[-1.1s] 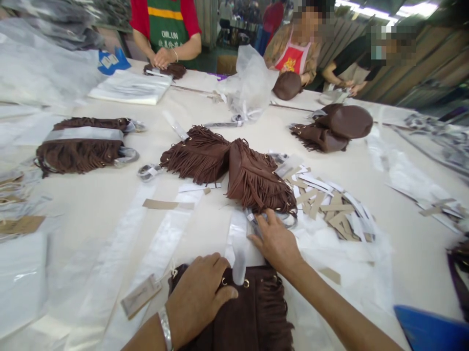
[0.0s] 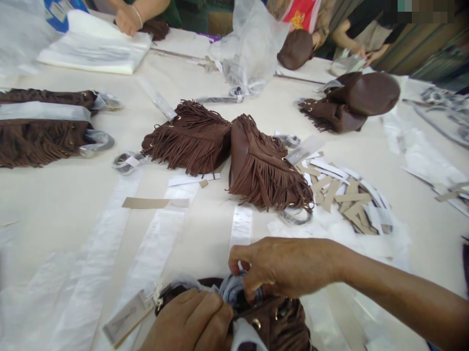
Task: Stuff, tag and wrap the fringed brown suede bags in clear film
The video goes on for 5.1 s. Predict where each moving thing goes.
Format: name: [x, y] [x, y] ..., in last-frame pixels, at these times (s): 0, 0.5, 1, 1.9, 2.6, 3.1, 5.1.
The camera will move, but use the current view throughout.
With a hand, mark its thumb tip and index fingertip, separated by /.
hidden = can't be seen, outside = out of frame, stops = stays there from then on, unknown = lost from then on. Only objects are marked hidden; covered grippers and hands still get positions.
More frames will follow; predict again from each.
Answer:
fringed brown suede bag: [245, 322] [249, 320] [251, 322] outside outside outside outside
coiled strap in plastic wrap: [233, 290] [223, 297] hidden hidden hidden hidden hidden
left hand: [220, 318]/[234, 310] [223, 318]/[232, 318] [219, 308]/[218, 297] [237, 350]/[231, 311] [233, 325]/[221, 317] outside/[222, 344] outside
right hand: [267, 289]/[254, 305] [259, 300]/[261, 321] [239, 293]/[233, 309] [260, 328]/[260, 321] [258, 320]/[260, 314] [263, 324]/[258, 307] outside

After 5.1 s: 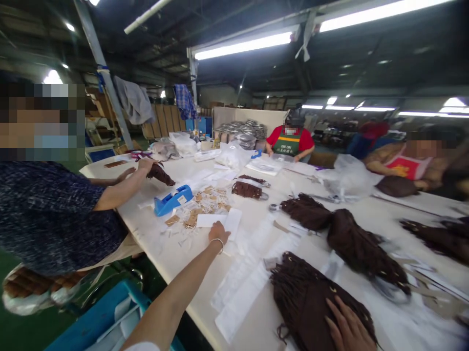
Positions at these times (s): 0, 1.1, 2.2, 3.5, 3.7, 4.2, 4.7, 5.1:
fringed brown suede bag: [315, 304] [315, 304] [320, 312] [323, 316] [323, 316] [317, 312] [317, 313] [313, 312]
white rectangular padding sheet: [231, 225] outside outside outside outside outside outside outside
left hand: [227, 231]/[221, 228] outside [277, 295]/[302, 306] outside outside outside outside/[341, 346] [262, 306]/[263, 287]
right hand: [330, 330]/[320, 309] outside outside outside outside outside [329, 322]/[317, 300] [324, 318]/[313, 300]

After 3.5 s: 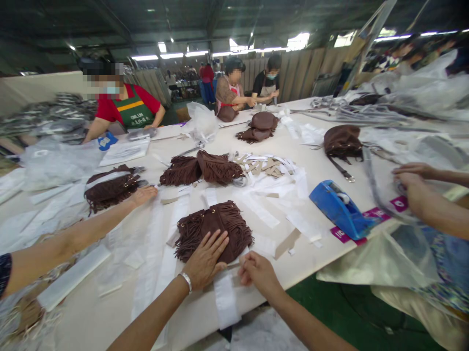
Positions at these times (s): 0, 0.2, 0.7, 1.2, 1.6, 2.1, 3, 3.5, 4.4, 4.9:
left hand: [227, 265]/[231, 240] [231, 274]/[231, 240] [228, 270]/[230, 240] [226, 271]/[223, 242] [174, 281]/[168, 268] [188, 267]/[183, 255] [168, 278]/[170, 265] [220, 271]/[217, 250] [226, 267]/[220, 248] [180, 255]/[177, 245]
right hand: [242, 261]/[240, 263] [254, 248]/[248, 237] [254, 245]/[249, 246] [215, 236]/[204, 232] [214, 236]/[205, 233] [211, 239]/[204, 234] [214, 237]/[206, 234] [229, 265]/[217, 248] [237, 260]/[225, 255] [239, 260]/[228, 253]

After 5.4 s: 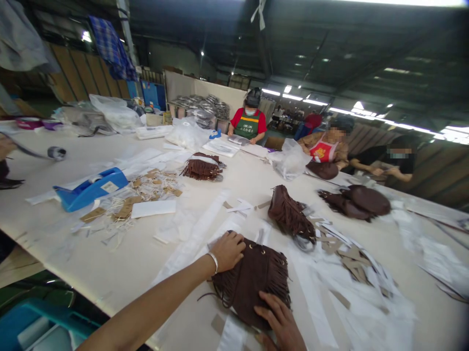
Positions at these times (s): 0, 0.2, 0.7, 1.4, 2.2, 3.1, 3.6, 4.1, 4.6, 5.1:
left hand: [245, 256]/[246, 250] [231, 254]/[230, 251] [244, 250]/[248, 241] [218, 237]/[215, 238] [264, 286]/[274, 265] [265, 288]/[270, 264] [246, 263]/[252, 247] [252, 267]/[255, 252] [253, 270]/[257, 255] [254, 270]/[260, 254]
right hand: [261, 333]/[256, 311] [261, 334]/[256, 311] [263, 334]/[256, 310] [267, 336]/[259, 312] [282, 267]/[282, 259] [263, 238]/[267, 237] [262, 265]/[255, 258] [258, 262]/[255, 257] [264, 276]/[256, 257] [280, 246]/[274, 244]

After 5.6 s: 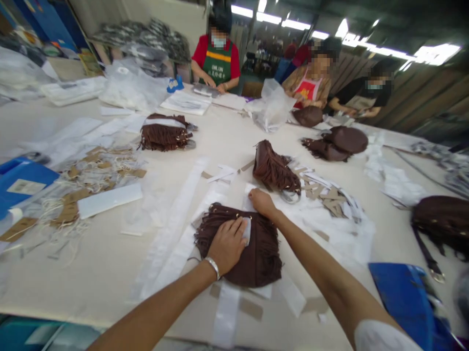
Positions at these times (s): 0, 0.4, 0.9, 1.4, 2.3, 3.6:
long clear film strip: [249, 197] [245, 200] [249, 199] [252, 199] [259, 200] [232, 307]
right hand: [252, 195]/[250, 196] [244, 198]/[254, 189] [247, 203]/[254, 187] unknown

